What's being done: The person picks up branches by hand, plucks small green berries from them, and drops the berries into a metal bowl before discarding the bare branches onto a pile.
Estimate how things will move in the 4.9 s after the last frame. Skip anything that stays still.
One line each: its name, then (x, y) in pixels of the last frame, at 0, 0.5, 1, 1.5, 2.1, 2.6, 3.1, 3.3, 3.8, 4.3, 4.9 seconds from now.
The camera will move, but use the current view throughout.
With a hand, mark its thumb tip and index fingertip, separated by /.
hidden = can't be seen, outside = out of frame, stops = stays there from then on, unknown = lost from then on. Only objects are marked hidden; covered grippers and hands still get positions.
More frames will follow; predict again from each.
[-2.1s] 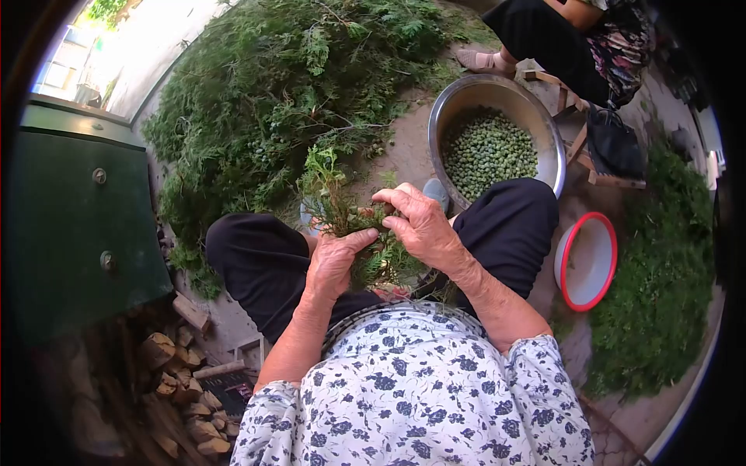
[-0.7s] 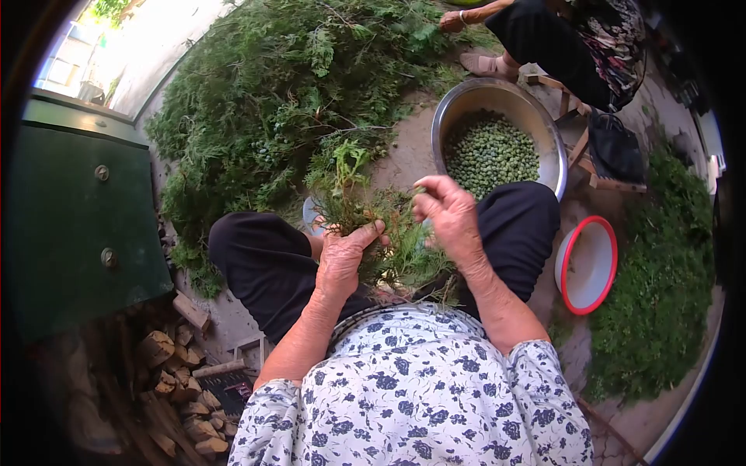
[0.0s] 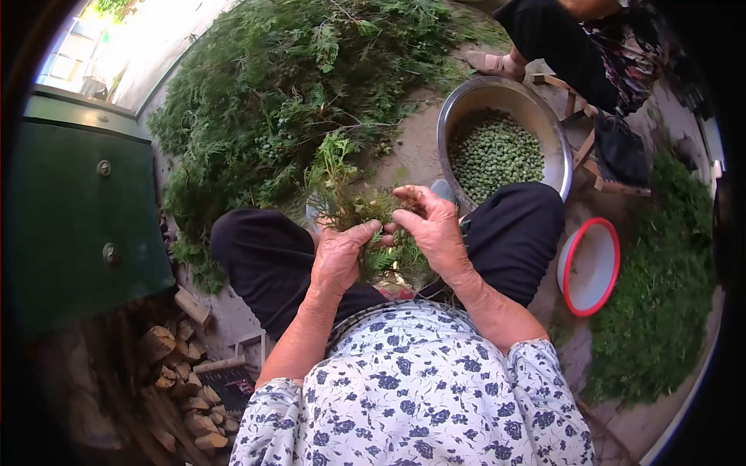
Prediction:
leafy cypress branch with thin stem: (361, 216) (366, 216) (372, 213) (365, 209) (355, 216) (356, 216) (361, 216) (361, 219) (358, 219) (367, 223) (346, 213)
left hand: (379, 224)/(380, 207) (371, 216)/(365, 204) (375, 218)/(371, 205) (380, 227)/(381, 207) (369, 217)/(358, 200) (378, 226)/(363, 201) (384, 229)/(378, 209) (377, 228)/(372, 211) (379, 224)/(373, 211) (388, 230)/(381, 215) (316, 194)/(318, 191)
right hand: (393, 220)/(395, 189) (388, 230)/(388, 188) (391, 221)/(391, 207) (398, 219)/(389, 200) (375, 248)/(384, 225) (383, 226)/(382, 208) (391, 212)/(381, 190) (387, 221)/(379, 207) (420, 190)/(413, 187) (382, 220)/(381, 208) (545, 134)/(554, 121)

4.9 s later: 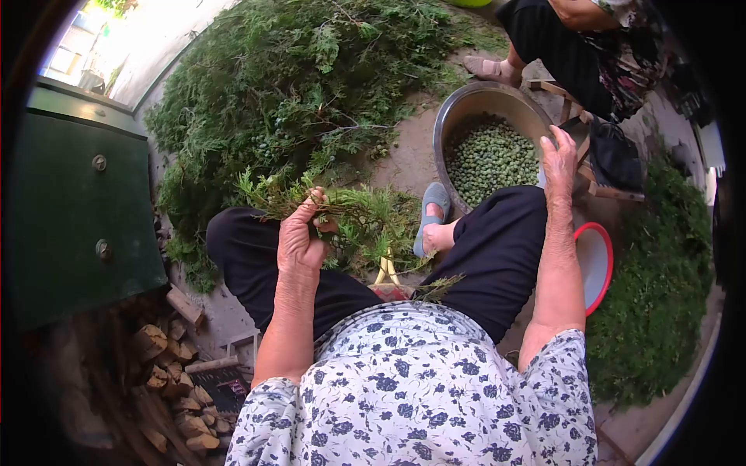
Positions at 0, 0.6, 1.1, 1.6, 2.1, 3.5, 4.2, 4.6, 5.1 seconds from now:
leafy cypress branch with thin stem: (344, 212) (346, 206) (346, 196) (340, 200) (359, 205) (337, 208) (341, 162) (338, 153) outside
left hand: (315, 193)/(316, 190) (319, 189)/(321, 189) (313, 193)/(305, 178) (315, 190)/(329, 186) (359, 202)/(364, 199) (296, 179)/(302, 181) (245, 172)/(256, 158) (204, 139)/(216, 132) (223, 95)/(232, 93)
right hand: (541, 139)/(551, 126) (383, 224)/(384, 196) (416, 216)/(413, 216) (407, 181)/(403, 170) (373, 191)/(374, 178) (487, 144)/(490, 129) (358, 220)/(349, 215) (398, 188)/(403, 184) outside

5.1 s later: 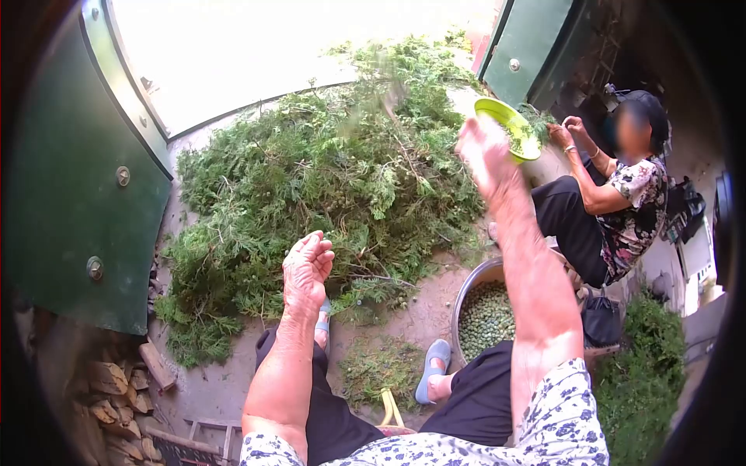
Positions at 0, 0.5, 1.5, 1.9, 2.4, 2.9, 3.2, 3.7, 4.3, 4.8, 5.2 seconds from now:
forked cypress branch with berry clusters: (367, 283) (367, 283) (342, 273) (352, 267) (378, 223) (409, 204) (423, 193) (434, 188) (431, 193) (425, 187) (416, 193)
left hand: (313, 234)/(318, 233) (287, 230)/(292, 230) (279, 230)/(284, 227) (271, 233)/(273, 231) (305, 227)/(308, 223) (366, 246)/(368, 250) (379, 252)/(368, 246) (378, 242)/(364, 230) (332, 227)/(340, 236) (331, 215)/(337, 220) (348, 221)/(347, 228)
right hand: (467, 124)/(459, 121) (419, 281)/(418, 280) (376, 290)/(382, 292) (392, 285)/(398, 292) (421, 250)/(418, 262) (444, 238)/(432, 237) (451, 227)/(442, 232) (461, 223)/(451, 228) (474, 238)/(461, 231) (470, 234)/(460, 230) (468, 231)/(457, 232)

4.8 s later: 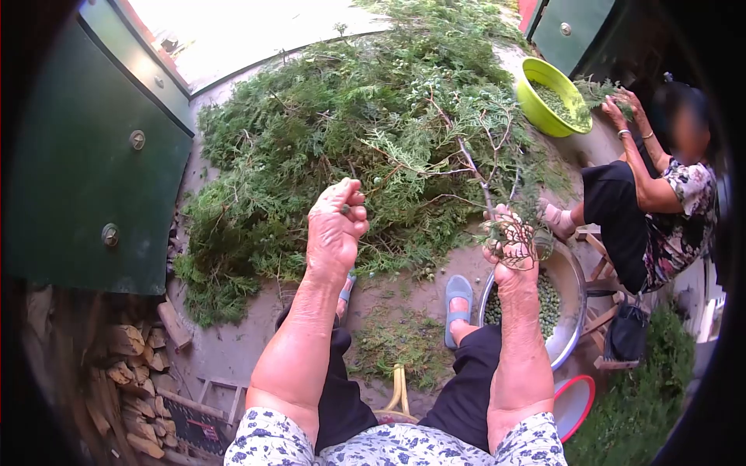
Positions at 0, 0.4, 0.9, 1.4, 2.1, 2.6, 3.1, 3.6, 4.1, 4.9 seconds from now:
forked cypress branch with berry clusters: (464, 151) (452, 158) (401, 179) (405, 196) (423, 202) (437, 172) (386, 192) (383, 208) (423, 238) (427, 241)
left hand: (343, 181)/(351, 186) (363, 189)/(363, 196) (301, 187)/(307, 194) (292, 186)/(305, 194) (578, 300)/(572, 271) (386, 155)/(396, 155) (375, 164)/(379, 161) (381, 162)/(381, 159) (436, 202)/(430, 185) (444, 206)/(441, 192)
right hand: (514, 217)/(502, 209) (513, 215)/(499, 214) (468, 223)/(461, 239) (462, 239)/(458, 258) (453, 244)/(456, 237) (479, 232)/(477, 238) (444, 244)/(441, 255) (423, 260)/(435, 259) (444, 223)/(444, 215) (436, 229)/(437, 212)

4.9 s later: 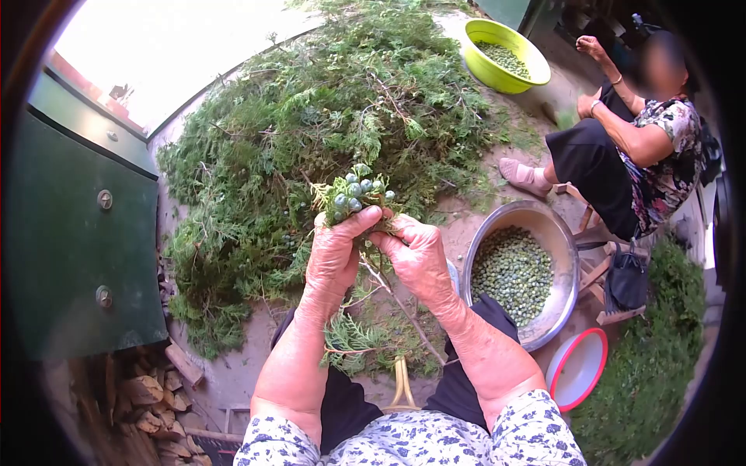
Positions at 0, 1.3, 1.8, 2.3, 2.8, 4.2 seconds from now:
forked cypress branch with berry clusters: (367, 250) (375, 258) (378, 258) stops
left hand: (375, 212)/(371, 197) (393, 219)/(383, 200) (400, 226)/(392, 204) (392, 218)/(383, 209) (389, 233)/(385, 222) (388, 227)/(380, 219)
right hand: (375, 236)/(373, 217) (396, 212)/(400, 202) (430, 184)/(414, 184) (415, 197)/(413, 194) (424, 194)/(401, 195) (400, 209)/(398, 215)

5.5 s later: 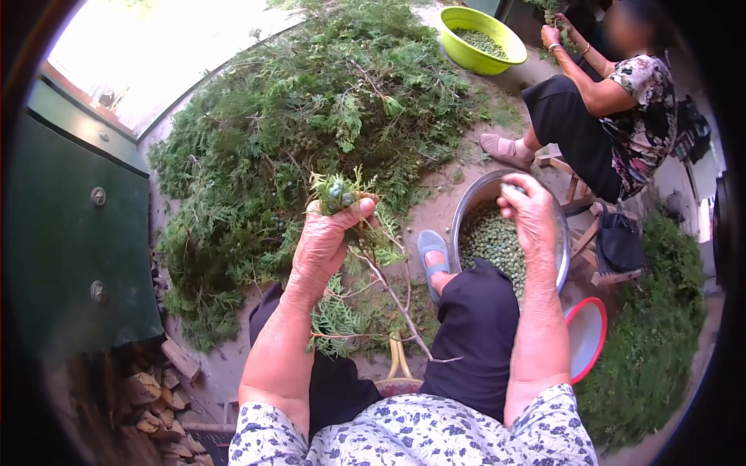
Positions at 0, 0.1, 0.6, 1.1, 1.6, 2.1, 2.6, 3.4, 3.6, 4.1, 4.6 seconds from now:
forked cypress branch with berry clusters: (365, 250) (362, 270) (365, 348) (371, 366) (361, 368) (366, 363) stops
left hand: (364, 200)/(362, 195) (373, 222)/(370, 214) (393, 308)/(387, 304) (381, 347)/(380, 323) (355, 334)/(352, 319) (358, 330)/(362, 320) (363, 337)/(367, 326) (369, 344)/(371, 338) (373, 348)/(376, 340) (362, 342)/(366, 337) (367, 339)/(369, 338)
right hand: (505, 188)/(504, 178) (529, 212)/(533, 197) (402, 319)/(403, 284) (394, 320)/(393, 310) (403, 305)/(405, 293) (383, 320)/(379, 314) (370, 326)/(369, 315) (389, 299)/(376, 302) (378, 317)/(371, 321) (387, 303)/(385, 300) (369, 330)/(370, 322)

